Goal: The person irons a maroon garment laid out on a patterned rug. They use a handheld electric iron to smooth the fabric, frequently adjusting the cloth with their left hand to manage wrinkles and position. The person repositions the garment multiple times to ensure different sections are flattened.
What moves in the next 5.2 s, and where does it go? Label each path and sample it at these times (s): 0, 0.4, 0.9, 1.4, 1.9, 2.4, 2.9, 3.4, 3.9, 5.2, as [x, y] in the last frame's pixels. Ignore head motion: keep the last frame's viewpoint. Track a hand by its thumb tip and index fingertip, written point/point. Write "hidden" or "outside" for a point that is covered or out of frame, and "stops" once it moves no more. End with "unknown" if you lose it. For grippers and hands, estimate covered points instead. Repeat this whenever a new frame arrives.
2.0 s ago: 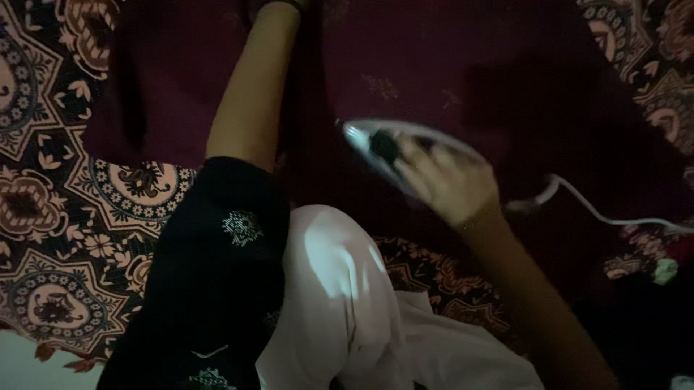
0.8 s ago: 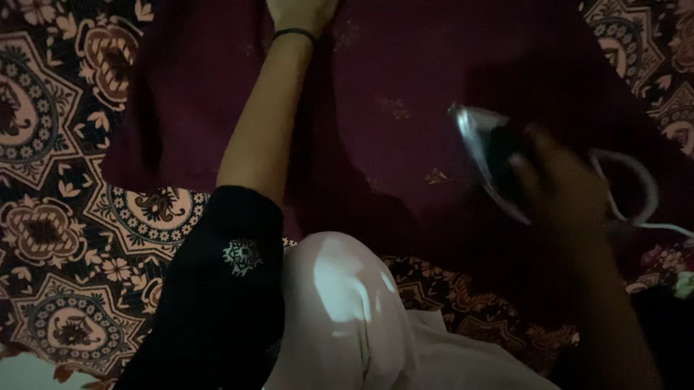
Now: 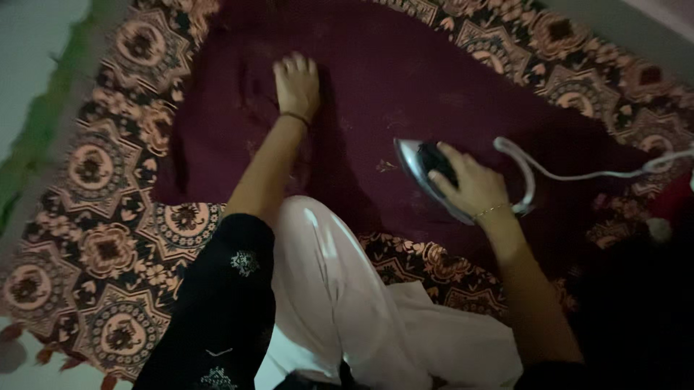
black and silver electric iron: [436, 177] [424, 177] [420, 177] [438, 158] [479, 162] [471, 159] [467, 163] [472, 157] [474, 161] [426, 170]
maroon garment: [380, 130] [377, 129] [371, 141] [370, 153] [384, 138] [386, 133] [392, 129] [397, 126] [404, 138] [432, 125]
left hand: [311, 84]/[304, 57] [337, 135]/[331, 133] [361, 181]/[356, 173] [263, 123]/[249, 118] [275, 86]/[259, 78] [283, 73]/[252, 54] [269, 113]/[259, 126] [394, 202]/[371, 191] [361, 203]/[336, 202] [255, 84]/[255, 81]
right hand: [434, 171]/[445, 143] [425, 165]/[442, 161] [424, 165]/[438, 156] [454, 144]/[471, 130] [495, 153]/[507, 149] [490, 152]/[501, 149] [487, 152]/[501, 145] [495, 149]/[508, 142] [495, 146]/[510, 140] [435, 162]/[446, 153]

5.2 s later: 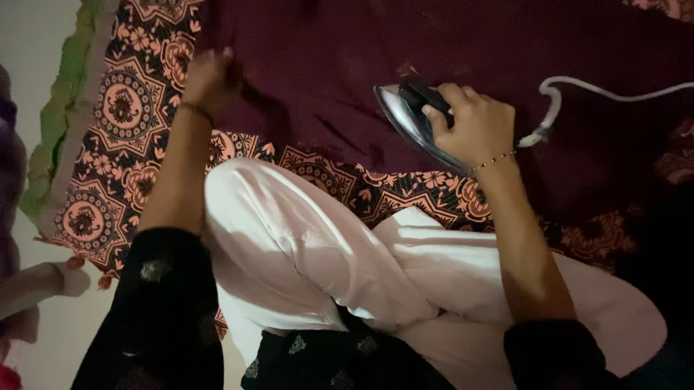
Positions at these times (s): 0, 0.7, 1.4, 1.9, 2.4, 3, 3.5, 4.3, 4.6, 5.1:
black and silver electric iron: [421, 119] [424, 115] [440, 115] [443, 109] [449, 111] [469, 108] [477, 111] [487, 113] [485, 117] [450, 128]
maroon garment: [423, 65] [405, 65] [429, 67] [425, 64] [427, 71] [429, 75] [411, 84] [411, 92] [418, 97] [406, 85]
left hand: [236, 64]/[236, 61] [171, 79]/[148, 64] [387, 170]/[381, 169] [382, 158]/[384, 148] [381, 154]/[387, 144] [387, 182]/[392, 164] [390, 182]/[400, 167] [490, 222]/[498, 212] [417, 214]/[427, 202] [361, 133]/[350, 150]
right hand: [428, 108]/[441, 94] [434, 101]/[448, 88] [447, 103]/[461, 89] [454, 93]/[470, 79] [457, 94]/[473, 82] [480, 87]/[498, 70] [487, 88]/[505, 73] [499, 84]/[519, 68] [495, 88]/[514, 74] [460, 114]/[476, 98]

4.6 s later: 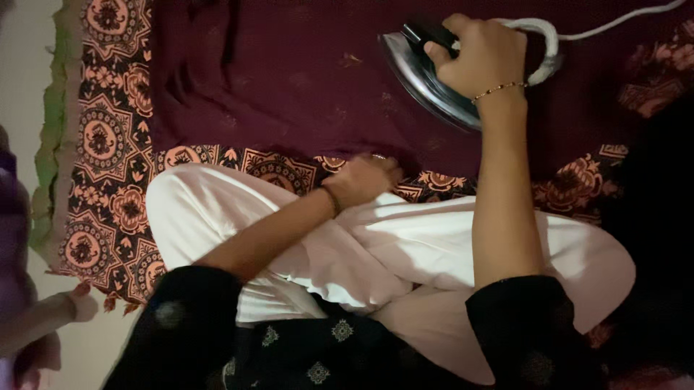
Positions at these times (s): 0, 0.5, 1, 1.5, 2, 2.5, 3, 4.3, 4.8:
black and silver electric iron: [427, 76] [396, 92] [393, 103] [392, 103] [393, 106] [391, 109] [378, 135] [367, 67] [335, 128]
maroon garment: [369, 70] [359, 61] [371, 52] [374, 49] [373, 51] [372, 52] [372, 62] [346, 59] [352, 58]
left hand: [385, 185]/[395, 173] [323, 115]/[316, 134] [334, 120]/[330, 133] [332, 119]/[327, 136] [329, 120]/[313, 136] [322, 115]/[309, 128] [262, 81]/[259, 86] [202, 65]/[189, 78] [196, 71]/[191, 84]
right hand: [429, 45]/[446, 29] [401, 76]/[415, 58] [396, 90]/[408, 72] [395, 92]/[408, 73] [397, 90]/[409, 73] [392, 94]/[403, 76] [374, 137]/[373, 118] [368, 52]/[380, 43] [328, 135]/[334, 127]

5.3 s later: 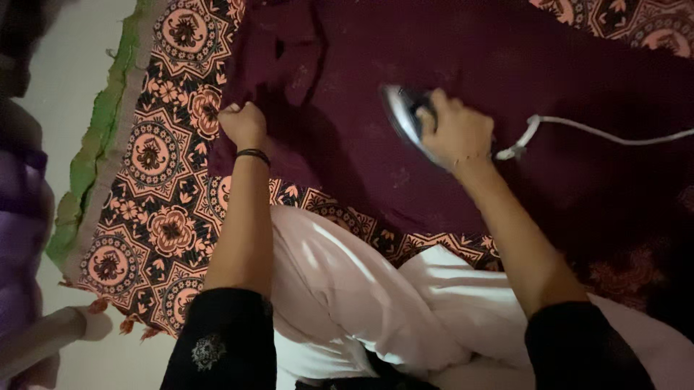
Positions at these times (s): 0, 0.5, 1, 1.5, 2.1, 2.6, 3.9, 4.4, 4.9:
black and silver electric iron: [418, 122] [359, 179] [420, 98] [367, 185] [415, 108] [347, 168] [443, 69] [430, 154] [433, 144]
maroon garment: [418, 119] [436, 118] [407, 113] [431, 110] [410, 112] [390, 107] [398, 99] [409, 95] [407, 98]
left hand: [248, 105]/[241, 112] [259, 106]/[244, 108] [267, 109]/[253, 108] [277, 111]/[260, 101] [278, 117]/[264, 103] [240, 111]/[229, 91] [236, 108]/[222, 95] [378, 174]/[374, 166] [367, 219]/[369, 208]
right hand: [421, 112]/[433, 105] [348, 180]/[354, 164] [418, 81]/[433, 76] [360, 188]/[366, 174] [412, 93]/[429, 87] [345, 162]/[354, 150] [450, 49]/[471, 42] [436, 144]/[450, 139] [440, 131]/[460, 126]

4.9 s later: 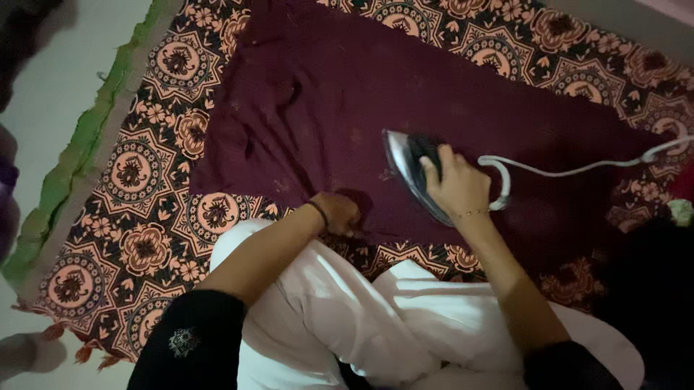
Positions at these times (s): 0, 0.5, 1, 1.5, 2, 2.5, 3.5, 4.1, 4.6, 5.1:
black and silver electric iron: [419, 171] [444, 127] [439, 144] [429, 117] [385, 142] [392, 83] [366, 98] [362, 122] [368, 99] [368, 88]
maroon garment: [396, 130] [396, 148] [390, 140] [393, 144] [398, 137] [393, 143] [389, 149] [382, 145] [378, 151] [375, 151]
left hand: [350, 237]/[352, 227] [372, 248]/[374, 231] [379, 214]/[371, 198] [358, 151]/[355, 115] [344, 155]/[331, 149] [342, 152]/[332, 144] [345, 153]/[340, 152] [342, 146]/[337, 144] [338, 135]/[331, 133] [336, 134]/[327, 129]
right hand: [426, 160]/[443, 159] [445, 114]/[467, 116] [444, 131]/[462, 133] [434, 102]/[453, 101] [387, 137]/[403, 131] [393, 62]/[412, 61] [370, 71]/[390, 66] [363, 107]/[382, 98] [370, 74]/[390, 70] [366, 66]/[386, 54]

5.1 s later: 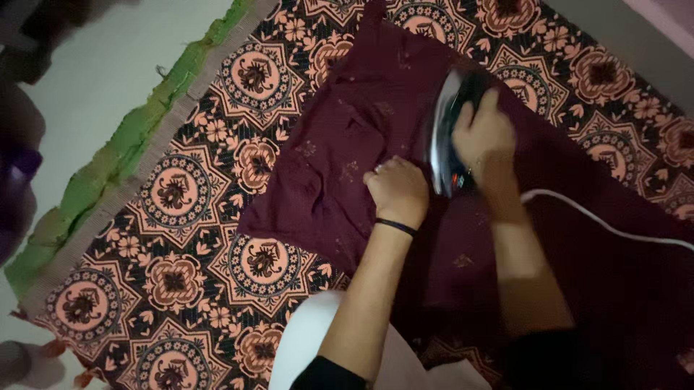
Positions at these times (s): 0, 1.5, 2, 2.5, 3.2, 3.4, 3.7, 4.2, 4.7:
black and silver electric iron: [458, 130] [486, 240] [523, 201] [508, 257] [532, 188] [559, 167] [528, 185] [517, 176] [449, 110]
maroon garment: [450, 206] [462, 200] [471, 207] [462, 197] [452, 195] [457, 199] [452, 196] [439, 209] [431, 218]
left hand: [408, 176]/[396, 164] [419, 187]/[407, 161] [422, 168]/[400, 162] [377, 163]/[372, 160] [361, 184]/[355, 188] [370, 162]/[357, 158] [385, 89]/[382, 47] outside/[306, 5] [336, 6]/[328, 8]
right hand: [466, 107]/[491, 95] [496, 234]/[511, 223] [541, 192]/[550, 185] [520, 255]/[534, 239] [549, 173]/[566, 164] [576, 145]/[592, 142] [546, 175]/[557, 156] [533, 166]/[540, 153] [451, 82]/[455, 73]

